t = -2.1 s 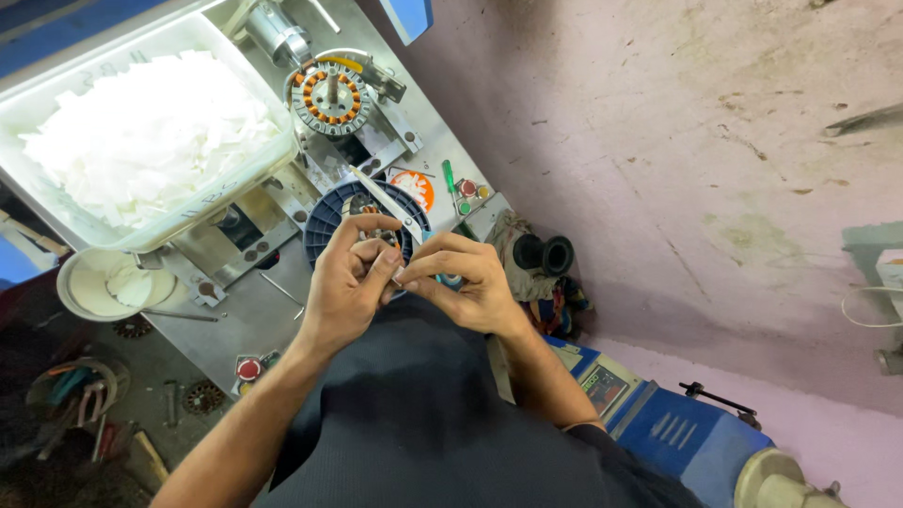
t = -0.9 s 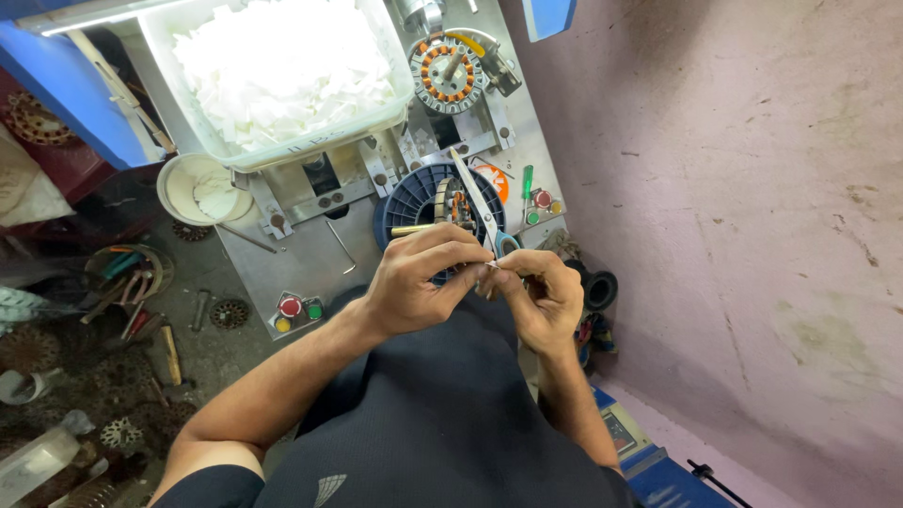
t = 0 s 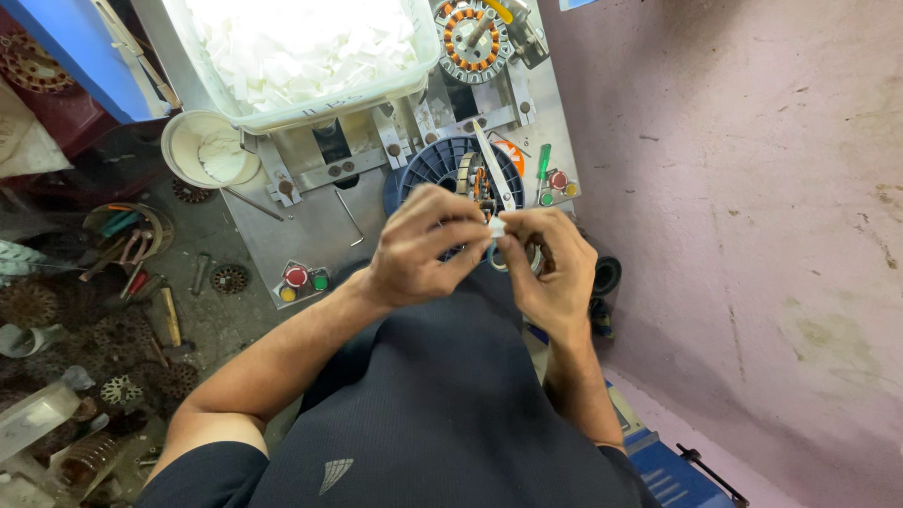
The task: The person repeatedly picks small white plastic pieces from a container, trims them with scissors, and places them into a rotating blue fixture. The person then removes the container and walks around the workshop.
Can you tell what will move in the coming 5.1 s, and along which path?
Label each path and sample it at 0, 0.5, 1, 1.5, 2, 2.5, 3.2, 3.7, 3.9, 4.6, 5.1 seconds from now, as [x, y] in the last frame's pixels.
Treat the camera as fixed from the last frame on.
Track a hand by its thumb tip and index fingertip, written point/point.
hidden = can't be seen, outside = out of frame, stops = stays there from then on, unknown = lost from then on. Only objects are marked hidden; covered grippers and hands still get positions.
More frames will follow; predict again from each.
blue-handled scissors: [505, 195] [505, 195] [505, 195] [505, 195] [490, 212] [488, 200] [537, 214] [498, 206] [499, 203] [505, 212] [511, 190]
copper-wound stator with shaft: [473, 188] [469, 210] [476, 199] [469, 208] [468, 215] stops
small white plastic piece: [497, 227] [479, 196] [483, 201] [472, 206] hidden hidden hidden hidden hidden hidden hidden
small white plastic piece: hidden hidden hidden hidden hidden hidden [358, 16] [476, 100] [485, 98] [484, 114] [507, 181]
left hand: [489, 245]/[486, 219] [492, 255]/[482, 167] [460, 218]/[460, 176] [455, 209]/[457, 197] [355, 77]/[341, 64] [324, 53]/[326, 46] [354, 17]/[357, 15] [486, 95]/[486, 77] [489, 99]/[487, 87] [489, 110]/[483, 102] [502, 178]/[513, 173]
right hand: [500, 234]/[507, 214] [487, 203]/[486, 193] [488, 211]/[494, 186] [476, 211]/[478, 197] [484, 262]/[497, 235] [488, 258]/[510, 233] [519, 285]/[505, 256] [468, 282]/[478, 250] [469, 279]/[479, 248] [480, 275]/[493, 247] [512, 244]/[524, 224]

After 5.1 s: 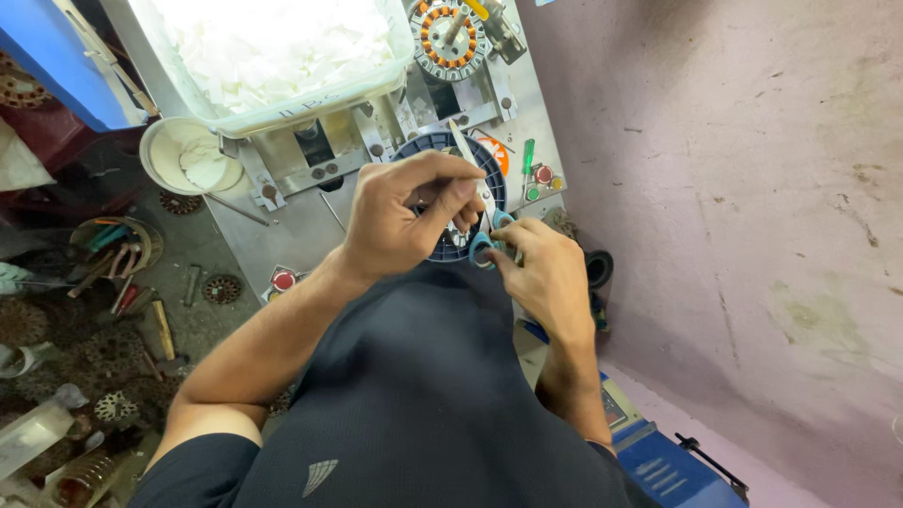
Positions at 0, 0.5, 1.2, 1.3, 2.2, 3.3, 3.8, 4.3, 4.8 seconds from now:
blue-handled scissors: [485, 195] [496, 193] [496, 193] [496, 193] [496, 193] [496, 193] [479, 204] [540, 232] [493, 229]
copper-wound stator with shaft: [454, 226] [454, 226] [454, 226] [454, 226] [467, 199] [449, 200] [457, 213] stops
small white plastic piece: [477, 183] [493, 238] [483, 242] [489, 232] [478, 208] [448, 205] hidden hidden hidden
small white plastic piece: hidden hidden hidden hidden hidden hidden hidden [379, 48] [475, 130]
left hand: [472, 181]/[482, 175] [484, 230]/[487, 228] [474, 248]/[476, 244] [482, 238]/[482, 222] [482, 249]/[472, 166] [425, 199]/[427, 187] [330, 78]/[332, 59] [381, 60]/[372, 41] [479, 130]/[481, 117]
right hand: [489, 247]/[499, 228] [500, 249]/[503, 237] [484, 246]/[491, 228] [492, 232]/[496, 214] [484, 212]/[480, 197] [473, 218]/[474, 200] [473, 268]/[495, 242] [505, 290]/[502, 267] [468, 301]/[472, 270]

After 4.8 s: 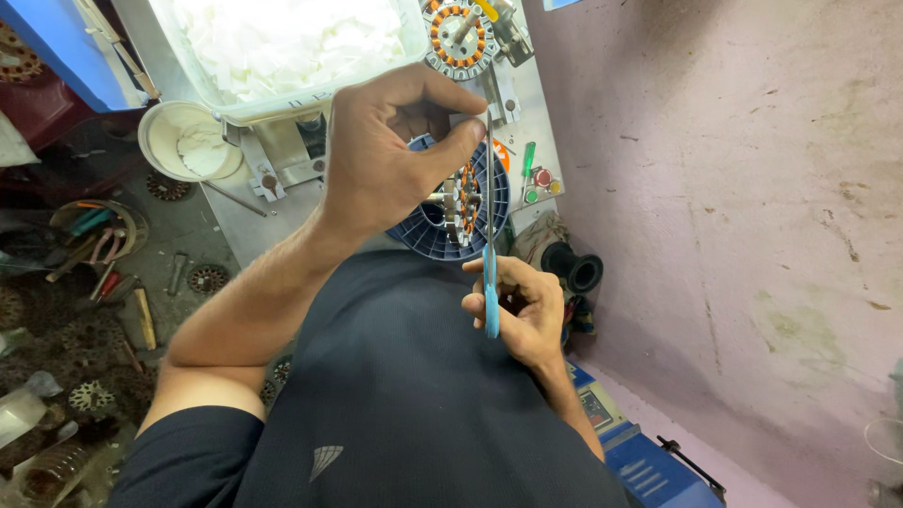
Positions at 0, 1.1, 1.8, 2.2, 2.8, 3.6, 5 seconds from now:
blue-handled scissors: [490, 226] [510, 222] [509, 177] stops
copper-wound stator with shaft: [460, 202] [460, 202] [460, 202] [460, 202] [460, 202] [495, 200] [487, 200]
small white plastic piece: [471, 121] [477, 148] [503, 209] [499, 218] [503, 201] [501, 198] [491, 198]
left hand: [475, 121]/[478, 107] [479, 151]/[476, 134] [496, 206]/[492, 200] [492, 225]/[492, 213] [495, 228]/[488, 189] [503, 250]/[497, 167] [478, 210]/[472, 185]
right hand: [463, 299]/[468, 267] [484, 274]/[501, 254] [511, 216]/[518, 210] [506, 228]/[512, 217] [507, 210]/[512, 188] [506, 209]/[508, 188] [496, 203]/[499, 187]

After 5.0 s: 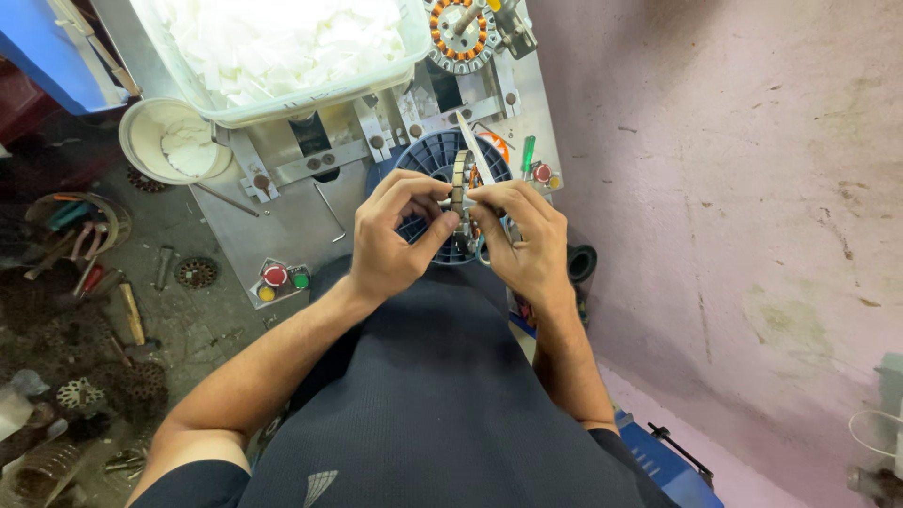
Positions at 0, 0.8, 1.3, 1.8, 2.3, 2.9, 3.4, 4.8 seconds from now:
blue-handled scissors: [487, 176] [487, 176] [487, 176] [487, 176] [487, 176] [458, 164] [493, 215] [495, 228]
copper-wound stator with shaft: [463, 202] [462, 206] [462, 219] [450, 220] [434, 208] stops
small white plastic piece: [467, 200] [467, 206] [462, 223] hidden hidden hidden hidden hidden
small white plastic piece: hidden hidden hidden hidden hidden hidden [306, 37] [485, 126]
left hand: [455, 212]/[447, 187] [444, 213]/[447, 202] [444, 228]/[448, 216] [432, 226]/[431, 223] [336, 104]/[342, 92] [312, 51]/[305, 48] [319, 54]/[299, 42] [484, 133]/[485, 118]
right hand: [472, 204]/[475, 189] [473, 212]/[475, 195] [466, 226]/[468, 216] [460, 231]/[455, 217] [477, 234]/[477, 209] [467, 240]/[484, 211] [481, 265]/[486, 253] [470, 291]/[474, 264]

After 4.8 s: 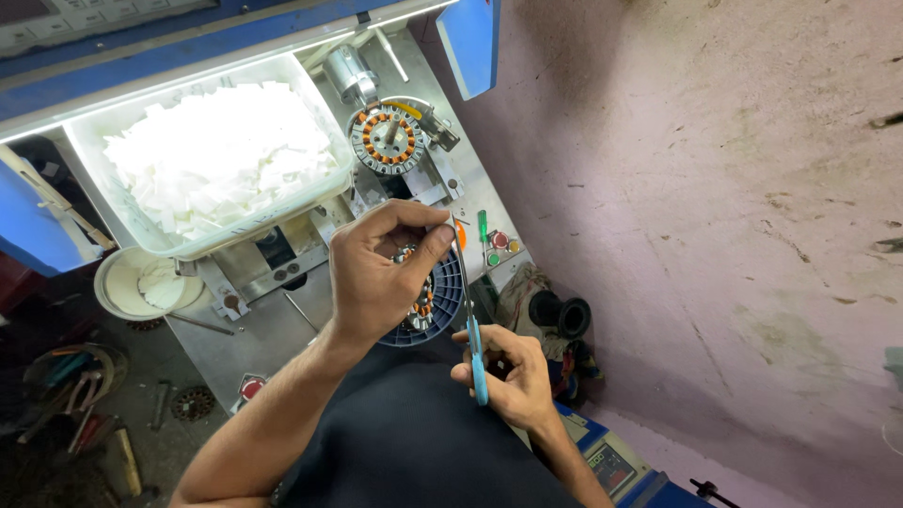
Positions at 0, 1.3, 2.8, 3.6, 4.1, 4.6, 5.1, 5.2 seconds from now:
blue-handled scissors: [468, 310] [463, 246] [463, 246] [463, 246] [443, 260] [485, 284] [452, 278] [452, 279]
copper-wound stator with shaft: [418, 294] [418, 294] [449, 269] [431, 267] [418, 269] stops
small white plastic piece: [447, 223] [467, 284] [457, 269] [432, 265] hidden hidden hidden hidden
left hand: [447, 230]/[447, 216] [461, 291]/[459, 283] [470, 310]/[442, 236] [419, 273]/[416, 266] unknown
right hand: [454, 369]/[457, 340] [474, 288]/[477, 279] [465, 275]/[467, 253] [460, 281]/[452, 262] [445, 314]/[465, 288] [467, 344]/[468, 312] [438, 349]/[440, 321] [437, 349]/[441, 320]

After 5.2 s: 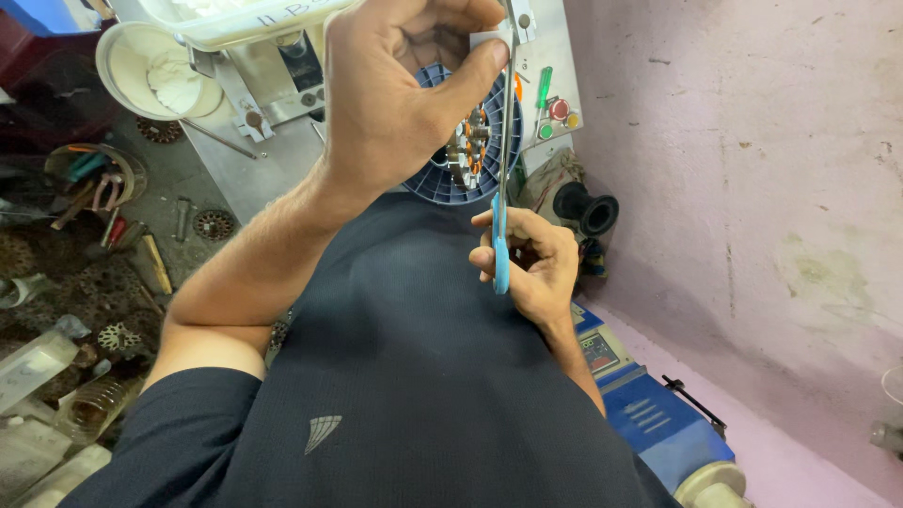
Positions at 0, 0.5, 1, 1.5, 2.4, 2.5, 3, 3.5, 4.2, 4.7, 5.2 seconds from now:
blue-handled scissors: [504, 169] [516, 166] [516, 141] [523, 123] [523, 123] [523, 123] [523, 123] [523, 123] [523, 123] [511, 164] [541, 194]
copper-wound stator with shaft: [467, 145] [467, 145] [467, 145] [467, 145] [467, 145] [467, 145] [497, 147] [493, 140] [464, 143] stops
small white plastic piece: [488, 40] [491, 47] [482, 97] [534, 165] [503, 178] [513, 143] [504, 143] [500, 138] [452, 142] hidden hidden
left hand: [496, 43]/[489, 23] [502, 47]/[492, 30] [488, 96]/[495, 93] [527, 171]/[523, 161] [491, 184]/[493, 179] [503, 177]/[501, 130] [520, 200]/[496, 96] [470, 137]/[470, 120] [446, 146]/[449, 132] outside outside
right hand: [471, 252]/[479, 219] [487, 244]/[496, 216] [514, 186]/[524, 162] [547, 168]/[554, 158] [506, 178]/[511, 158] [520, 153]/[526, 132] [517, 146]/[512, 133] [510, 142]/[513, 129] [506, 184]/[515, 173] [504, 215]/[531, 200] [505, 253]/[505, 221]

